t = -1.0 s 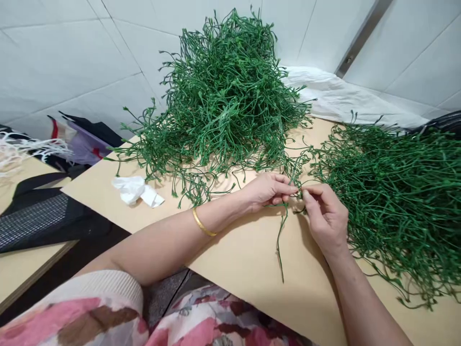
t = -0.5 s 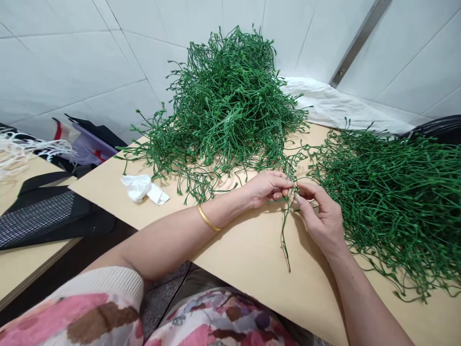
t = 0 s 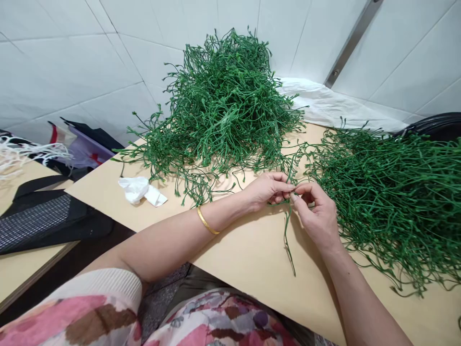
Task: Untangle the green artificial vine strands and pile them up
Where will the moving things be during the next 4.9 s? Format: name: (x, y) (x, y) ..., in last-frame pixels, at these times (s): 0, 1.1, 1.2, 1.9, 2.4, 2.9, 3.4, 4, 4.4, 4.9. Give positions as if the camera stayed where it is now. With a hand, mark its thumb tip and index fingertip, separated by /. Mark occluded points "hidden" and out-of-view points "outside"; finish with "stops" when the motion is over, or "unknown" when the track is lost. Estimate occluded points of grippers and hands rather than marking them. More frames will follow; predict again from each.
small tangled bunch of green vine strands: (289, 208) (286, 206) (285, 203) (285, 202) (285, 203) (279, 202) (275, 201) (270, 194) (280, 200) (279, 201)
left hand: (297, 189)/(285, 188) (293, 182)/(281, 185) (291, 179)/(280, 182) (291, 177)/(283, 179) (293, 180)/(285, 182) (288, 178)/(282, 181) (286, 178)/(282, 179) (282, 179)/(280, 172) (295, 190)/(290, 188) (299, 195)/(290, 193)
right hand: (295, 197)/(295, 196) (286, 197)/(289, 207) (288, 198)/(290, 207) (324, 199)/(318, 185) (299, 193)/(300, 187) (280, 203)/(284, 213) (334, 191)/(335, 181) (306, 193)/(306, 194) (304, 194)/(296, 185) (309, 192)/(298, 185)

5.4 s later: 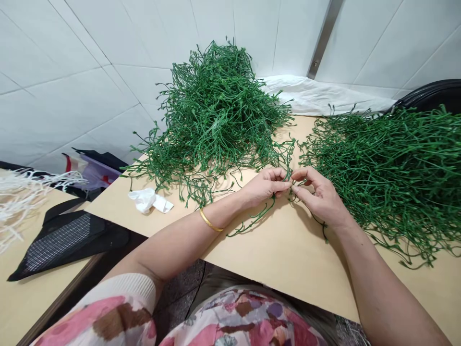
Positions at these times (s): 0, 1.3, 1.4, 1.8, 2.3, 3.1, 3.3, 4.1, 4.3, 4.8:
small tangled bunch of green vine strands: (277, 194) (275, 192) (275, 192) (272, 190) (276, 189) (278, 193) (283, 194) (263, 193) (274, 195) (281, 198)
left hand: (296, 185)/(285, 187) (297, 183)/(283, 185) (295, 184)/(282, 185) (292, 187)/(274, 184) (297, 176)/(285, 185) (305, 172)/(290, 188) (307, 178)/(286, 193) (289, 173)/(271, 178) (298, 183)/(284, 189) (301, 189)/(289, 192)
right hand: (295, 188)/(292, 180) (297, 177)/(296, 186) (295, 179)/(294, 186) (292, 180)/(298, 195) (296, 176)/(295, 189) (291, 169)/(294, 181) (313, 163)/(312, 175) (331, 162)/(330, 155) (311, 170)/(301, 169) (299, 174)/(299, 167)

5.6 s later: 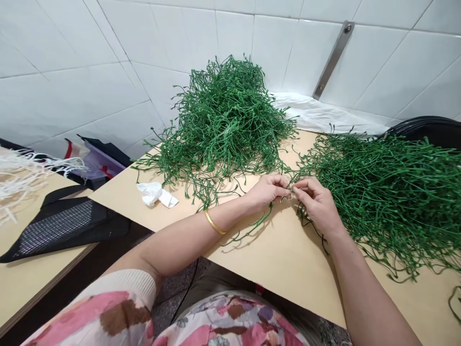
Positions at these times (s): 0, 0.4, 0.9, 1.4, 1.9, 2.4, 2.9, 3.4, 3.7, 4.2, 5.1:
small tangled bunch of green vine strands: (274, 201) (274, 203) (276, 204) (277, 203) (270, 204) (269, 201) (271, 199) (275, 196) (274, 200) (276, 207) (291, 185)
left hand: (291, 195)/(287, 191) (288, 198)/(284, 196) (300, 208)/(296, 205) (295, 193)/(290, 192) (287, 200)/(292, 202) (293, 197)/(283, 198) (293, 190)/(284, 194) (295, 187)/(294, 190) (296, 191)/(297, 195) (301, 198)/(298, 202) (297, 189)/(291, 184)
right hand: (294, 189)/(292, 191) (289, 192)/(288, 197) (312, 184)/(312, 201) (292, 185)/(288, 185) (291, 193)/(292, 198) (290, 196)/(290, 201) (291, 190)/(289, 198) (328, 170)/(327, 187) (323, 172)/(323, 183) (298, 186)/(296, 183) (305, 187)/(303, 182)

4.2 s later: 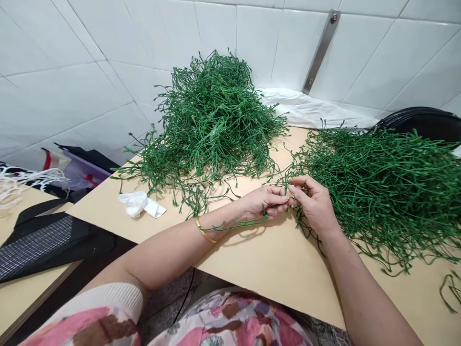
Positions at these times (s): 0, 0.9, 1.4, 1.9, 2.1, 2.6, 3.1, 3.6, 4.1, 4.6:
small tangled bunch of green vine strands: (269, 210) (283, 186) (274, 197) (272, 199) (279, 204) (288, 210) (282, 207) (274, 210) (270, 202) (278, 207)
left hand: (293, 199)/(290, 204) (289, 190)/(283, 185) (296, 184)/(294, 184) (301, 182)/(292, 188) (297, 177)/(292, 179) (289, 181)/(290, 181) (291, 182)/(288, 184) (293, 185)/(286, 188) (287, 180)/(283, 181) (295, 183)/(288, 182)
right hand: (290, 187)/(289, 184) (297, 188)/(295, 183) (301, 183)/(297, 182) (297, 188)/(292, 190) (299, 184)/(293, 184) (293, 186)/(295, 189) (294, 186)/(291, 185) (293, 189)/(290, 194) (302, 186)/(301, 186) (294, 188)/(290, 188)

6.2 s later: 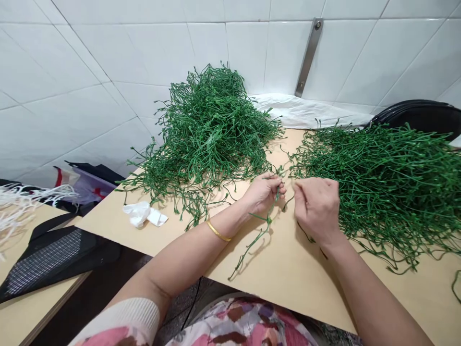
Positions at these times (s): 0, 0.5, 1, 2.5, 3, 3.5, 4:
small tangled bunch of green vine strands: (273, 206) (273, 204) (269, 205) (267, 207) (263, 203) (268, 206) (267, 209)
left hand: (284, 181)/(277, 179) (288, 186)/(285, 183) (292, 188)/(289, 189) (295, 195)/(290, 189) (291, 187)/(282, 187) (296, 192)/(283, 193) (292, 200)/(288, 200)
right hand: (296, 190)/(293, 192) (298, 191)/(291, 183) (310, 183)/(305, 185) (301, 188)/(297, 191) (314, 183)/(307, 184) (299, 190)/(291, 190) (292, 193)/(293, 201)

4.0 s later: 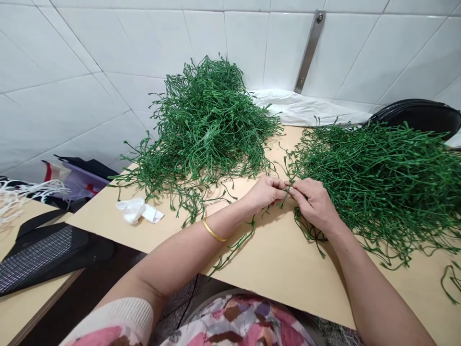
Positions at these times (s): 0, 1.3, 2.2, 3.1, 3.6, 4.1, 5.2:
small tangled bunch of green vine strands: (265, 206) (266, 204) (265, 202) (268, 202) (274, 204) (271, 205) (266, 204)
left hand: (290, 197)/(286, 197) (292, 186)/(285, 188) (283, 177)/(275, 181) (285, 176)/(278, 181) (285, 179)/(283, 182) (288, 180)/(283, 183) (293, 186)/(286, 188)
right hand: (290, 190)/(291, 198) (288, 192)/(286, 196) (296, 185)/(291, 187) (290, 189)/(285, 185) (287, 185)/(281, 185) (289, 186)/(281, 182) (292, 183)/(291, 190)

